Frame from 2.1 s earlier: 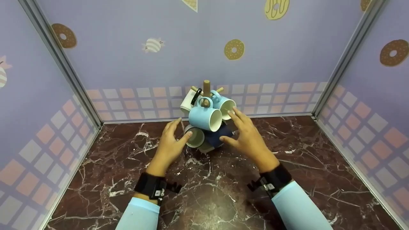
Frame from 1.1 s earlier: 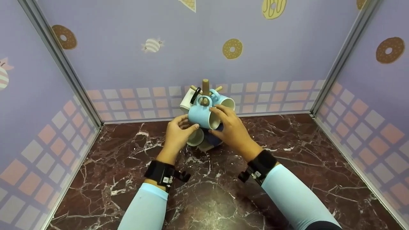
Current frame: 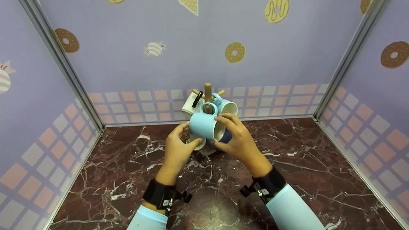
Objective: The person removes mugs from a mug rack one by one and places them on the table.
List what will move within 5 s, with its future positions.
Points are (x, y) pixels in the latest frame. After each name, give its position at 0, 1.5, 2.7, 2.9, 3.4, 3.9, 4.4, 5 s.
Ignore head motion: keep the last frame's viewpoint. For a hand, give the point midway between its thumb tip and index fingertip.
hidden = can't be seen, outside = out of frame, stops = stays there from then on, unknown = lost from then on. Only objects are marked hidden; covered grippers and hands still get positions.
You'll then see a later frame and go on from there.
light blue mug: (207, 126) (223, 139) (215, 140) (214, 141) (214, 144) (221, 142) (250, 122) (284, 113)
left hand: (194, 128) (216, 143) (215, 141) (213, 142) (211, 145) (216, 143) (229, 149) (247, 170)
right hand: (212, 127) (220, 131) (231, 122) (229, 126) (230, 138) (238, 135) (267, 119) (295, 114)

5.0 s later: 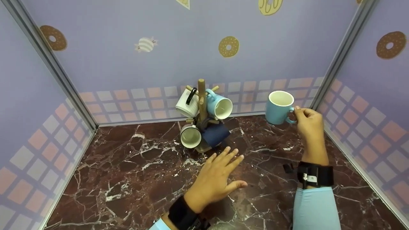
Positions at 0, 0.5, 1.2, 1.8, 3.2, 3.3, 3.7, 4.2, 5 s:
light blue mug: (280, 107) (286, 119) (298, 126) (301, 123) (299, 123) (298, 123) (293, 125) stops
left hand: (243, 166) (246, 173) (250, 180) unknown
right hand: (291, 108) (295, 120) (304, 128) (306, 128) (307, 114) (305, 112) (294, 103) (271, 100) (234, 110)

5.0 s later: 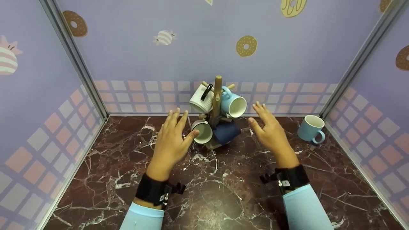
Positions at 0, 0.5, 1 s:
left hand: (190, 118) (195, 120) (202, 122)
right hand: (249, 109) (229, 92) (214, 77)

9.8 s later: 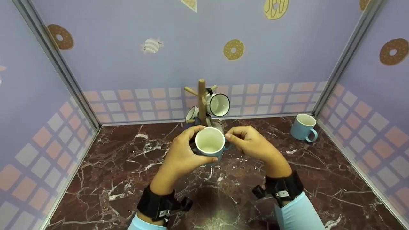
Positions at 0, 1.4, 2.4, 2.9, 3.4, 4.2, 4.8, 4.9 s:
light blue mug: (210, 144) (241, 124) (276, 127) (282, 129) stops
left hand: (210, 141) (221, 141) (241, 161) (241, 164) (242, 165) (239, 162) (225, 147) (220, 144)
right hand: (224, 136) (254, 118) (286, 126) (290, 130) (288, 131) (292, 125) (270, 118) (267, 116)

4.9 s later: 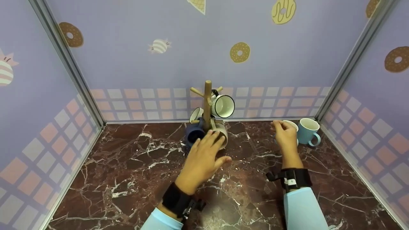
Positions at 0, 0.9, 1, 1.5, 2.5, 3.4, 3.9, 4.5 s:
left hand: (225, 145) (193, 124) (190, 123) (194, 124) (194, 124) (199, 127) stops
right hand: (271, 119) (245, 116) (243, 116) (236, 119) (216, 89) (201, 81) stops

